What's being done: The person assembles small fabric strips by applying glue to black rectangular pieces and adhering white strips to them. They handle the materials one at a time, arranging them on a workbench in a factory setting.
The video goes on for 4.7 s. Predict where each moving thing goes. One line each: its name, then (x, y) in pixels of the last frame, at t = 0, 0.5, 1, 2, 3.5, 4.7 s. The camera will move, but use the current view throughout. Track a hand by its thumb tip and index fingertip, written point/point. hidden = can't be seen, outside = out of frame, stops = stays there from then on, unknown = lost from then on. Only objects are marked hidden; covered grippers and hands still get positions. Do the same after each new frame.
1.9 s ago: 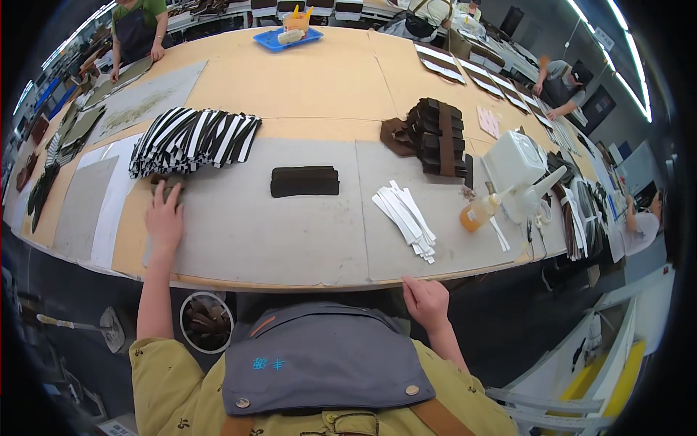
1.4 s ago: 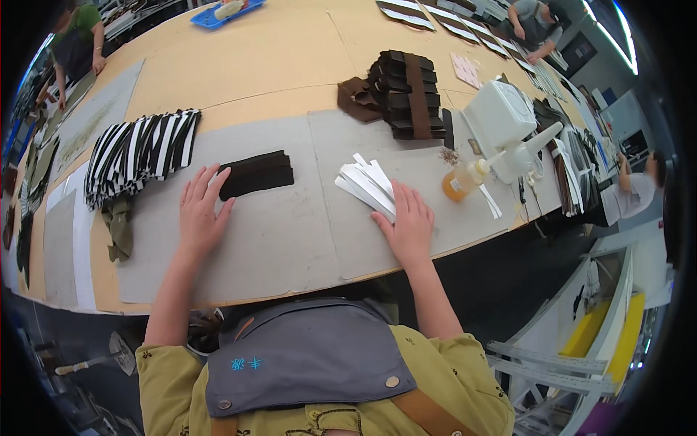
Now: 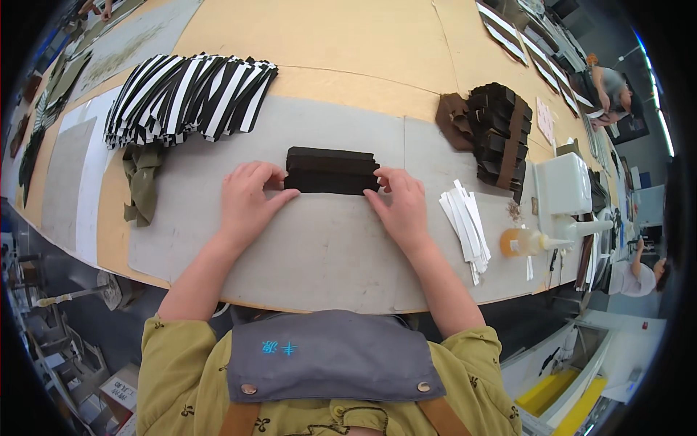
black fabric strip: (331, 186) (330, 187) (328, 220) (330, 258) stops
black fabric strip: hidden hidden hidden hidden (336, 226) (331, 241)
left hand: (288, 193)/(280, 176) (285, 190)/(280, 177) (281, 225)/(280, 220) (284, 200)/(270, 192) (295, 236)/(296, 209) (301, 165)/(298, 130)
right hand: (368, 193)/(376, 176) (367, 195)/(374, 176) (357, 219)/(359, 197) (375, 202)/(390, 197) (357, 228)/(359, 215) (366, 175)/(386, 171)

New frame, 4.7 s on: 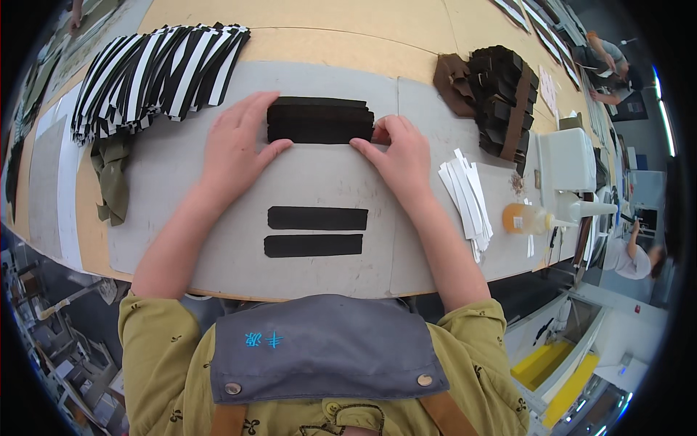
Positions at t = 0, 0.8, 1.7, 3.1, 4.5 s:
olive green cloth rag: (111, 178) (111, 178) (111, 178) (111, 178) (349, 266)
black fabric strip: (320, 135) (322, 169) (324, 192) stops
amber glue squeeze bottle: (523, 219) (523, 219) (523, 219) (540, 254) (490, 285)
left hand: (281, 136)/(274, 97) (279, 176)/(275, 172) (304, 262)/(311, 208) (407, 192)/(432, 167) (352, 256)/(349, 231)
right hand: (355, 143)/(378, 138) (350, 155)/(360, 138) (344, 191)/(362, 188) (531, 264)/(535, 226) (476, 308)/(479, 216)

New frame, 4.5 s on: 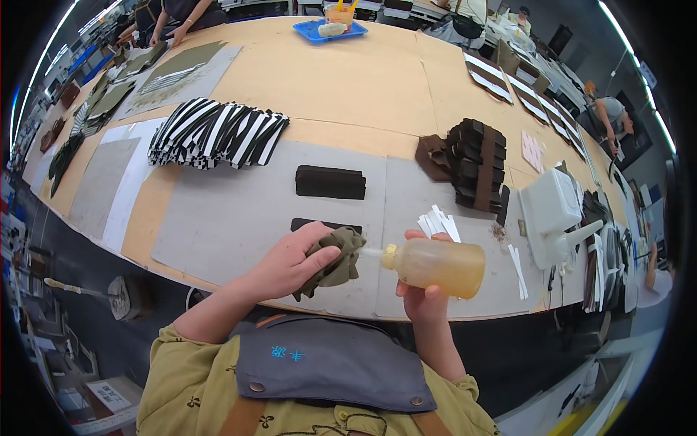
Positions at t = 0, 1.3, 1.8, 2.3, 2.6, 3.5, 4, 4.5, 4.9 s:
olive green cloth rag: (334, 259) (167, 179) (165, 189) stops
amber glue squeeze bottle: (438, 267) (427, 251) (429, 271) (424, 278) (417, 308) (414, 315) (418, 318) (415, 321) (409, 320)
left hand: (336, 251)/(339, 243) (165, 176)/(159, 163) (292, 274)/(308, 244) (312, 306)/(333, 277) (284, 293)/(299, 267) (282, 300)/(290, 281) stops
right hand: (431, 290)/(434, 231) (431, 266)/(430, 233) (427, 289)/(438, 253) (423, 303)/(437, 260) (408, 334)/(429, 284) (404, 328)/(426, 297) (410, 341)/(430, 298) (403, 334)/(426, 302) (394, 333)/(422, 301)

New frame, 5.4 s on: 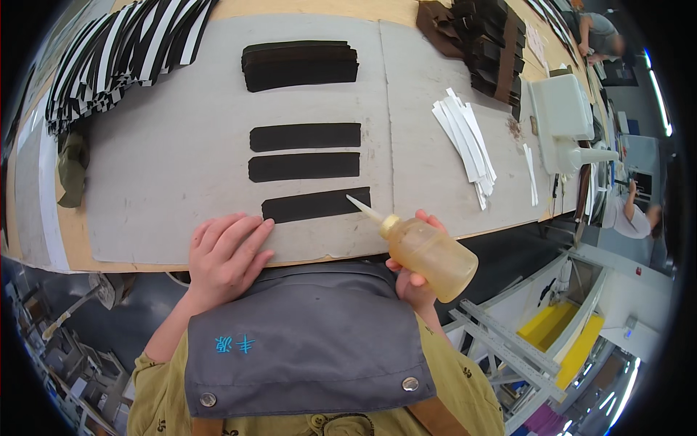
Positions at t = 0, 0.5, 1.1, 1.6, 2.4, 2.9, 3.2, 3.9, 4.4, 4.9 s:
amber glue squeeze bottle: (430, 257) (406, 253) (375, 266) (456, 260) (418, 258) (374, 260) (441, 218) (449, 222) (428, 225) (376, 224)
left hand: (263, 251)/(267, 223) (268, 250)/(271, 223) (272, 250)/(274, 223) (265, 249)/(269, 225) (265, 249)/(270, 226) (271, 249)/(273, 226) (264, 244)/(264, 205) (251, 227)/(251, 188) stops
right hand: (414, 281)/(428, 210) (382, 286)/(393, 203) (337, 307)/(363, 213) (447, 284)/(457, 217) (400, 289)/(413, 210) (344, 302)/(359, 206) (465, 249)/(426, 180) (440, 239)/(448, 184) (406, 248)/(427, 180) (334, 267)/(368, 172)

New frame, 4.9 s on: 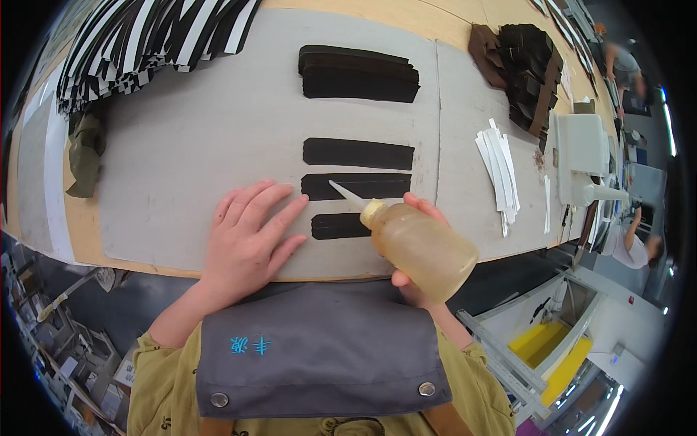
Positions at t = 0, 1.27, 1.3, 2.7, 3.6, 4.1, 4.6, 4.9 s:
amber glue squeeze bottle: (421, 250) (467, 254) (464, 254) (489, 227) (463, 227) (418, 227) (405, 241) (479, 235)
left hand: (292, 236)/(302, 199) (288, 235)/(297, 203) (289, 235)/(297, 203) (290, 202)/(298, 155) (288, 202)/(298, 168) stops
right hand: (381, 288)/(414, 195) (456, 276)/(467, 211) (452, 277)/(463, 210) (497, 240)/(483, 194) (448, 243)/(459, 186) (371, 261)/(411, 176) (352, 267)/(399, 186) (461, 251)/(477, 193)

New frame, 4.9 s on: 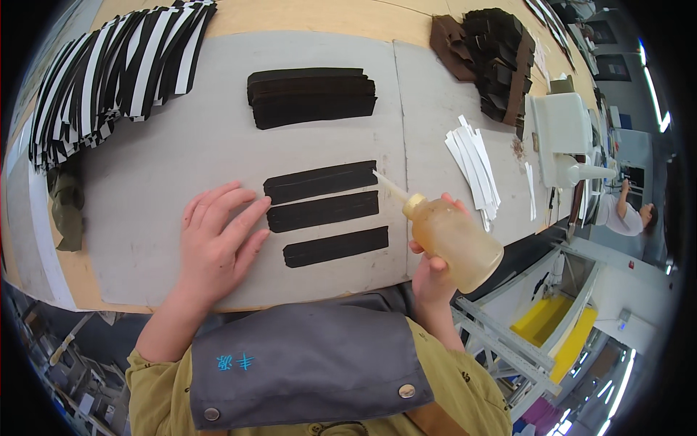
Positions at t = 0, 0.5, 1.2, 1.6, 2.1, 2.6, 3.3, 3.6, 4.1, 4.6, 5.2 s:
amber glue squeeze bottle: (455, 243) (439, 239) (367, 230) (461, 239) (422, 268) (387, 272) (407, 276) (425, 251) (537, 218) (558, 203) (558, 203)
left hand: (259, 231)/(265, 203) (257, 231)/(265, 204) (262, 229)/(266, 206) (256, 239)/(265, 215) (263, 254)/(271, 235) (265, 254)/(272, 234) (265, 252)/(273, 232) (258, 252)/(267, 232) (250, 249)/(259, 229) (232, 246)/(239, 220) (236, 240)/(242, 218)
right hand: (434, 267)/(452, 197) (424, 264)/(435, 193) (382, 265)/(376, 176) (480, 255)/(451, 205) (401, 298)/(417, 215) (356, 320)/(383, 214) (373, 312)/(401, 221) (413, 282)/(396, 196) (544, 203)/(541, 192) (477, 164)/(491, 161) (488, 162)/(496, 155)

